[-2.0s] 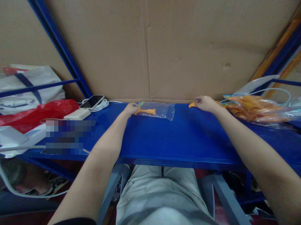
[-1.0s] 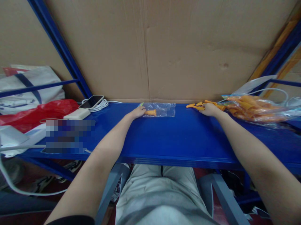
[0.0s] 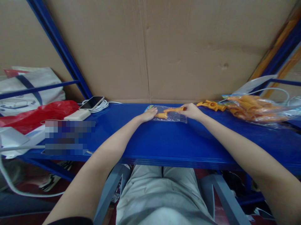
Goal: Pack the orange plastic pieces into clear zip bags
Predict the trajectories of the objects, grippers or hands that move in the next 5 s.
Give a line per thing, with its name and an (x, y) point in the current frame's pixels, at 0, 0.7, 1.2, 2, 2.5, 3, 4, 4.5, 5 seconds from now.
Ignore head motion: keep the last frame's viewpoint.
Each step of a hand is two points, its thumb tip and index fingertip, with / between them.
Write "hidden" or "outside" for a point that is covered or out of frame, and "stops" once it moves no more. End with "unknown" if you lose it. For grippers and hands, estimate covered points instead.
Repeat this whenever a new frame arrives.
clear zip bag: (168, 114) (171, 116) (171, 115) (172, 115) (171, 115) (171, 115) (168, 113) (161, 110) (160, 110)
orange plastic piece: (174, 110) (165, 111) (165, 111) (166, 111) (165, 110) (165, 111) (160, 109) (153, 107) (152, 107)
left hand: (157, 110)/(157, 108) (155, 104)/(159, 105) (157, 105)/(162, 108) (160, 114)/(163, 111) (160, 113)/(163, 111) (159, 113)/(162, 112) (150, 113)/(154, 112) (144, 111)/(148, 111) (144, 111)/(148, 111)
right hand: (177, 112)/(177, 112) (172, 114)/(172, 111) (171, 114)/(174, 116) (170, 118)/(173, 120) (169, 122)/(168, 121) (169, 121)/(169, 121) (199, 103)/(197, 100) (199, 112)/(201, 108) (198, 107)/(200, 107)

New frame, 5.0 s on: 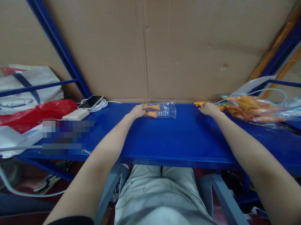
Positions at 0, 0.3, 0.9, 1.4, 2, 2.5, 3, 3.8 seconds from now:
clear zip bag: (160, 110) (160, 110) (160, 111) (160, 111) (162, 112) (164, 114) (164, 115) (166, 117)
orange plastic piece: (152, 107) (152, 107) (152, 107) (152, 107) (154, 108) (156, 110) (156, 112) (161, 114)
orange plastic piece: (202, 105) (192, 110) (189, 112) (193, 114) (184, 109) (175, 111) (173, 110) (171, 111)
left hand: (144, 110)/(148, 111) (144, 111)/(148, 111) (144, 111)/(148, 110) (144, 111)/(148, 110) (145, 111)/(148, 110) (152, 108)/(154, 106) (153, 106)/(155, 108) (156, 106)/(157, 105)
right hand: (198, 107)/(199, 107) (199, 105)/(195, 102) (189, 112)/(191, 113) (194, 119)/(200, 120) (192, 111)/(191, 110) (183, 112)/(182, 112) (181, 114)/(180, 112) (179, 113)/(178, 112)

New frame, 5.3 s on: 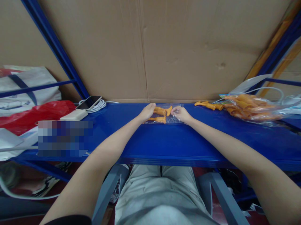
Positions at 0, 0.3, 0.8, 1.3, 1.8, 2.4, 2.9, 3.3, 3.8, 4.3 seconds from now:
clear zip bag: (165, 114) (164, 114) (164, 115) (162, 115) (162, 113) (161, 113) (162, 112) (155, 111) stops
orange plastic piece: (163, 111) (163, 112) (164, 112) (164, 111) (162, 109) (163, 109) (162, 109) (156, 108) stops
orange plastic piece: (216, 106) (216, 106) (216, 106) (216, 106) (216, 106) (216, 106) (216, 106) (212, 106) (208, 106) (198, 109)
left hand: (155, 104)/(158, 107) (157, 106)/(158, 109) (158, 108)/(160, 111) (159, 110)/(160, 113) (159, 111)/(162, 112) (159, 111)/(162, 112) (159, 110)/(161, 113) (152, 108)/(154, 111) stops
right hand: (171, 113)/(171, 113) (169, 114)/(168, 116) (166, 120)/(164, 119) (164, 120)/(162, 119) (169, 116)/(165, 116) (169, 116)/(164, 113) (197, 103)/(195, 101) (206, 107)/(214, 104) (206, 104)/(213, 104) (201, 106)/(197, 103)

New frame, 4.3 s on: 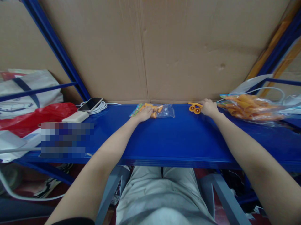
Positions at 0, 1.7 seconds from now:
orange plastic piece: (198, 110) (184, 108)
right hand: (201, 107)/(197, 104) (192, 109)/(190, 110)

